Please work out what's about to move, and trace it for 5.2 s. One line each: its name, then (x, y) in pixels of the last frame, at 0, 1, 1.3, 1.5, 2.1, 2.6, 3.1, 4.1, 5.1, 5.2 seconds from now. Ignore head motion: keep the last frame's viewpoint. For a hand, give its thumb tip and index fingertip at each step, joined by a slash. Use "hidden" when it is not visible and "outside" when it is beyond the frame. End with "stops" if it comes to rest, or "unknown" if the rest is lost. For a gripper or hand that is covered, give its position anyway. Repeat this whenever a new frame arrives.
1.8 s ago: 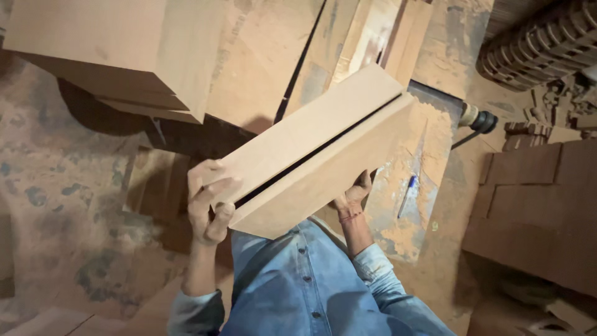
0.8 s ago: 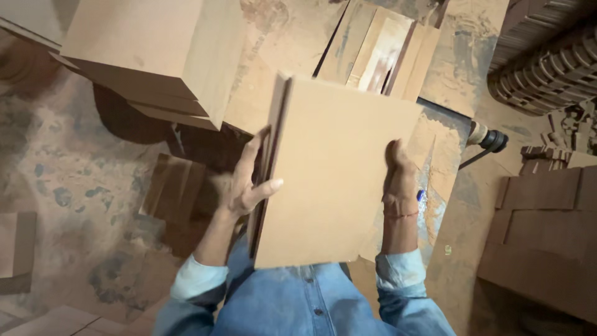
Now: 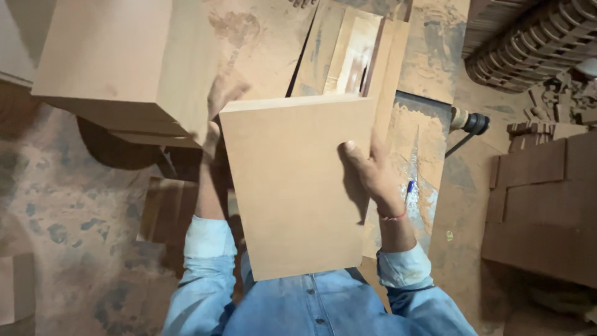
MDF box with sawn lid: (298, 185) (314, 183) (313, 186) (315, 188) (322, 188) (304, 166) (301, 164) (309, 112) outside outside
closed tan MDF box: (121, 61) (121, 61) (121, 61) (121, 61) (121, 61) (121, 61) (121, 61) (121, 61) (89, 40) (80, 39)
left hand: (211, 129)/(237, 99) (248, 98)/(272, 99) (248, 100)/(274, 99) (247, 99)/(276, 100) (265, 99)/(287, 101) (240, 98)/(257, 88) (240, 98)/(259, 90) (228, 154)/(245, 135) (102, 143)/(103, 125) (101, 138)/(101, 119)
right hand: (351, 143)/(350, 126) (260, 143)/(303, 99) (253, 151)/(294, 104) (252, 158)/(284, 110) (284, 153)/(319, 107) (345, 231)/(378, 202) (359, 249)/(357, 225) (347, 164)/(341, 158) (193, 29)/outside (179, 55)/(176, 3)

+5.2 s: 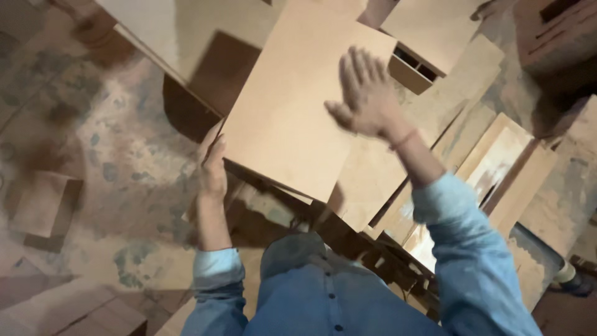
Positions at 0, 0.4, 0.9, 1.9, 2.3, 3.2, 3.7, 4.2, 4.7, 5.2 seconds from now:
closed tan MDF box: (298, 98) (304, 87) (296, 83) (384, 234) (461, 262) (547, 204) (589, 145) outside (567, 235) (523, 296)
left hand: (222, 138)/(228, 118) (225, 129)/(232, 109) (246, 134)/(224, 112) (347, 242)/(328, 200) (430, 298)/(426, 248) (469, 250)/(472, 209) (524, 170)/(522, 146) (528, 152)/(551, 123) (461, 270)/(473, 232) (415, 302)/(443, 252)
right hand: (328, 101)/(350, 53) (271, 215)/(272, 162) (311, 153)/(347, 121) (392, 295)/(383, 271) (405, 302)/(401, 285) (456, 247)/(520, 248) (509, 173)/(576, 171) (527, 152)/(587, 149) (422, 266)/(487, 297) outside

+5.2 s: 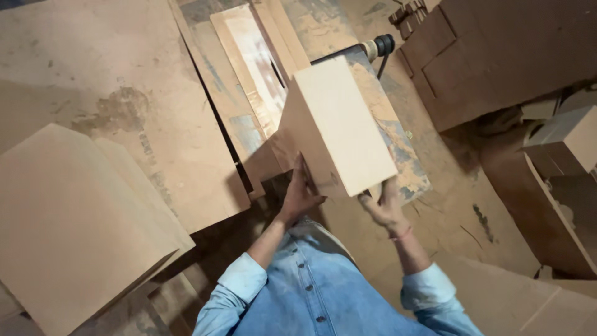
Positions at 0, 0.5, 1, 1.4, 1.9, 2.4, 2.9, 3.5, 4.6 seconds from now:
closed tan MDF box: (336, 131) (335, 122) (331, 113) (304, 62) (278, 6) outside (300, 92) (315, 118) outside
left hand: (326, 196)/(296, 149) (325, 193)/(307, 153) (337, 186)/(298, 144) (316, 140)/(283, 98) (292, 90)/(260, 47) (275, 58)/(249, 18) (281, 117)/(274, 103) (325, 162)/(295, 125) (252, 17)/(238, 0)
right hand: (361, 195)/(388, 153) (350, 190)/(376, 137) (332, 166)/(366, 108) (307, 105)/(331, 39) (275, 30)/outside outside (306, 187)/(347, 150) (332, 197)/(361, 151) (252, 33)/outside

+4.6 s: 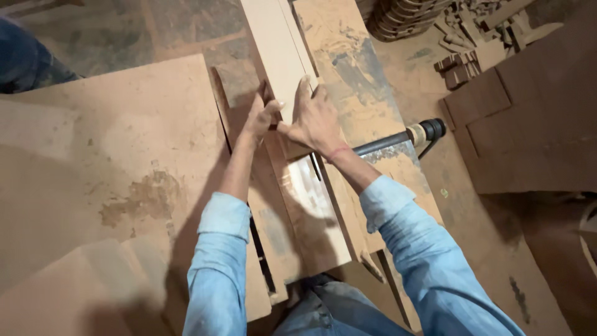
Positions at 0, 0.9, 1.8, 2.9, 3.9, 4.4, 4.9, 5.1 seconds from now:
closed tan MDF box: (280, 56) (376, 199) (380, 236) (315, 85) (228, 222) (136, 202) (101, 191) hidden
closed tan MDF box: (79, 299) (79, 299) (79, 299) (79, 299) (79, 299) (79, 299) (150, 301) (211, 295)
left hand: (282, 103)/(268, 77) (360, 264)/(327, 214) (351, 247)/(322, 199) (310, 156)/(286, 111) (290, 218)/(274, 204) outside outside outside
right hand: (282, 126)/(310, 77) (341, 270)/(384, 251) (362, 270)/(406, 207) (311, 123)/(340, 59) (279, 256)/(255, 240) (214, 214)/(185, 220) outside/(189, 301) (266, 330)/(246, 292)

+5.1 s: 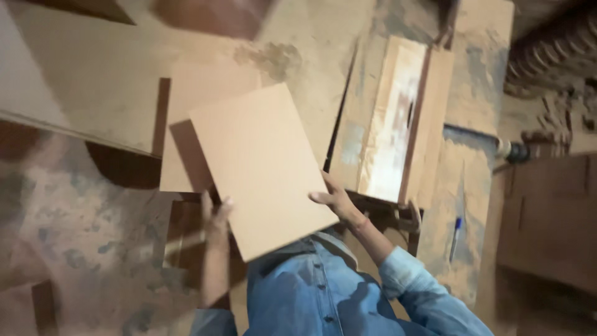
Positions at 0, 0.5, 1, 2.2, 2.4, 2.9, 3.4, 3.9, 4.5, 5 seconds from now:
closed tan MDF box: (263, 171) (354, 187) (383, 186) (428, 120) (437, 86) (441, 56) (436, 107) (450, 181) (448, 118) (456, 77)
left hand: (229, 201)/(207, 189) (338, 198)/(319, 170) (377, 208)/(361, 185) (428, 154)/(417, 118) (434, 116)/(424, 88) (450, 62)/(439, 44) (433, 139)/(423, 108) (403, 224)/(407, 180) (406, 178)/(408, 141) (415, 136)/(417, 101)
right hand: (311, 196)/(307, 170) (386, 231)/(396, 218) (373, 250)/(420, 212) (410, 164)/(458, 140) (418, 124)/(467, 101) (433, 71)/(477, 50) (406, 152)/(461, 136) (436, 237)/(499, 228) (452, 137)/(517, 103) (463, 81)/(522, 48)

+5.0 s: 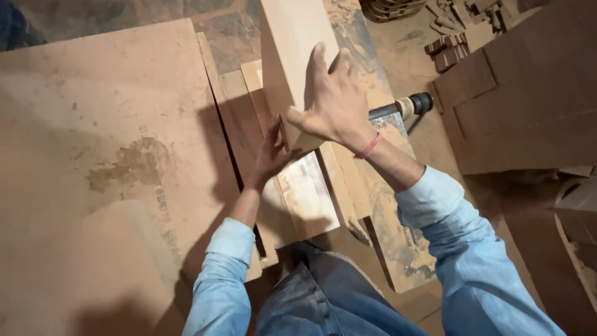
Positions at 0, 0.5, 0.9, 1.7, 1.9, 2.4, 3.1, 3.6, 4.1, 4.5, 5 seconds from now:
closed tan MDF box: (298, 65) (286, 36) (284, 137) (336, 194) (326, 151) (294, 66) (270, 32) (327, 141) (347, 171) (336, 143) (309, 64)
left hand: (301, 152)/(279, 115) (288, 108)/(268, 72) (250, 166)/(265, 147) (339, 234)/(319, 189) (328, 196)/(312, 158) (292, 104)/(280, 81) (266, 58)/(256, 36) (332, 228)/(297, 188) (337, 244)/(318, 206) (329, 212)/(310, 175) (307, 150)/(289, 114)
right hand: (293, 113)/(325, 44) (274, 47)/outside (305, 226)/(342, 181) (355, 276)/(395, 231) (329, 231)/(359, 176) (297, 136)/(328, 83) (273, 90)/(300, 38) (323, 238)/(360, 209) (393, 281)/(421, 223) (338, 224)/(388, 149) (309, 121)/(354, 55)

